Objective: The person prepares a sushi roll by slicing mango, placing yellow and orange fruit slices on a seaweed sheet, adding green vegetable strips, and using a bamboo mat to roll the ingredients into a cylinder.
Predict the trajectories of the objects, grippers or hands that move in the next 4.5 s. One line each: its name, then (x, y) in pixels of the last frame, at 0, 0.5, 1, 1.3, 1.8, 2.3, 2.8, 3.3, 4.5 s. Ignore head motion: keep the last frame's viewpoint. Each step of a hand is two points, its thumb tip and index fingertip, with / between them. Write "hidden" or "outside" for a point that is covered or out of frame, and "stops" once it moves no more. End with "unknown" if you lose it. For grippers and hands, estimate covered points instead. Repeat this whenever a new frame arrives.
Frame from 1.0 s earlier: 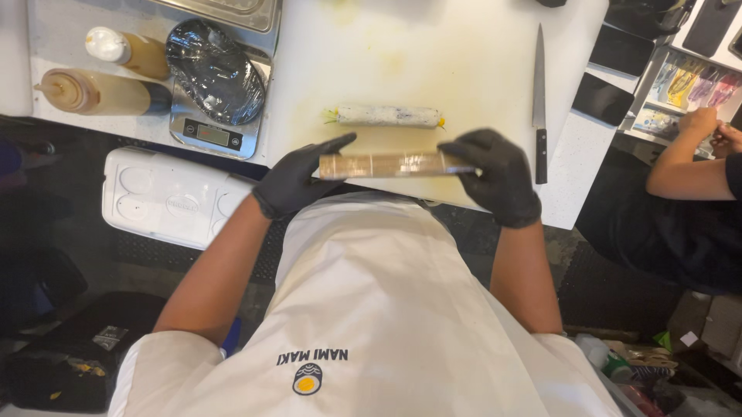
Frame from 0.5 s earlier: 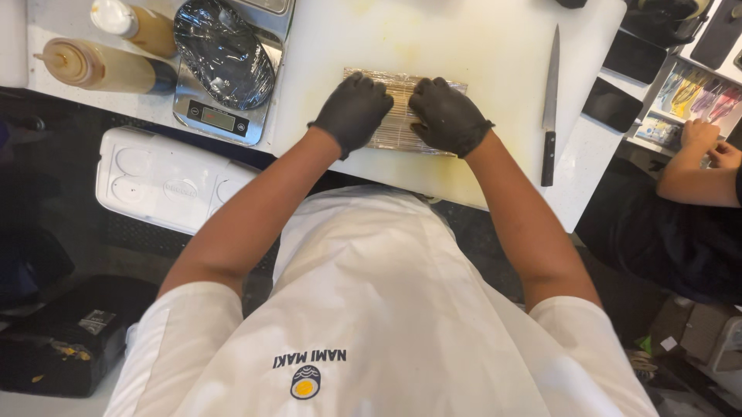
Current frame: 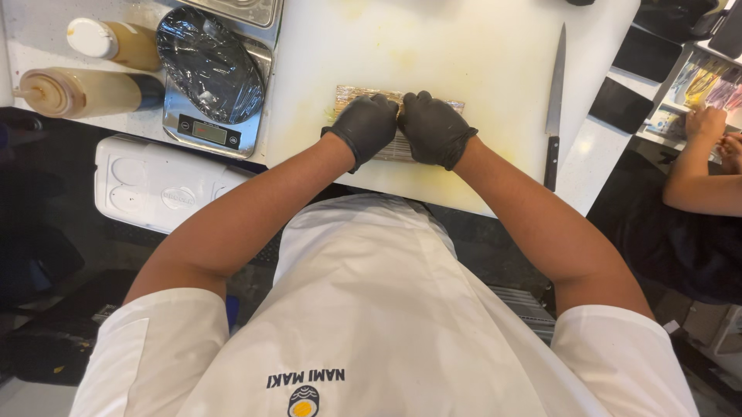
plastic-wrapped bamboo mat: (399, 124) (400, 125) (395, 117) (404, 109) (393, 122) (394, 118) (394, 112) (394, 120) (387, 117)
left hand: (374, 127)/(375, 121) (375, 131)/(381, 121) (333, 158)/(326, 151) (340, 110)/(323, 120) (335, 144)/(320, 148) (363, 128)/(366, 124) (367, 124)/(369, 117) (336, 146)/(328, 146) (367, 130)/(377, 120)
right hand: (416, 133)/(415, 127) (409, 140)/(411, 122) (450, 151)/(456, 145) (489, 108)/(486, 123) (462, 143)/(469, 153) (417, 140)/(424, 131) (417, 136)/(425, 125) (444, 149)/(458, 150) (396, 134)/(400, 121)

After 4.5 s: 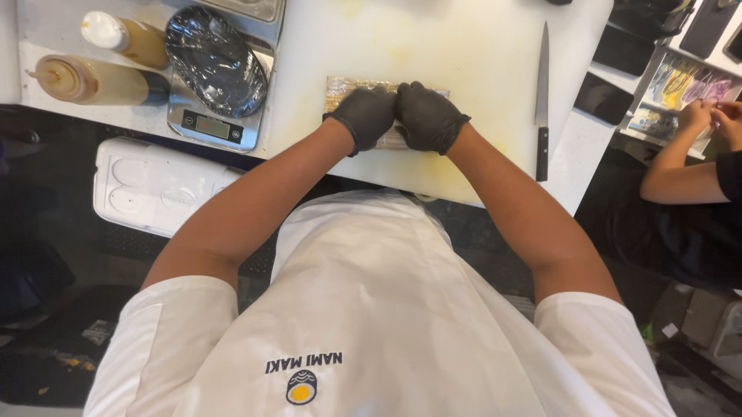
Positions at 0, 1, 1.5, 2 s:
plastic-wrapped bamboo mat: (390, 112) (394, 114) (388, 21) (388, 21)
white rice sushi roll: hidden hidden (396, 115) (428, 128)
long black-handled knife: (543, 102) (543, 102) (548, 102) (541, 129)
left hand: (370, 125)/(380, 115) (345, 113)/(328, 113) (391, 138)/(390, 98) (410, 147)/(404, 122)
right hand: (399, 129)/(403, 115) (453, 109)/(463, 116) (527, 141)/(550, 120) (531, 165)/(529, 153)

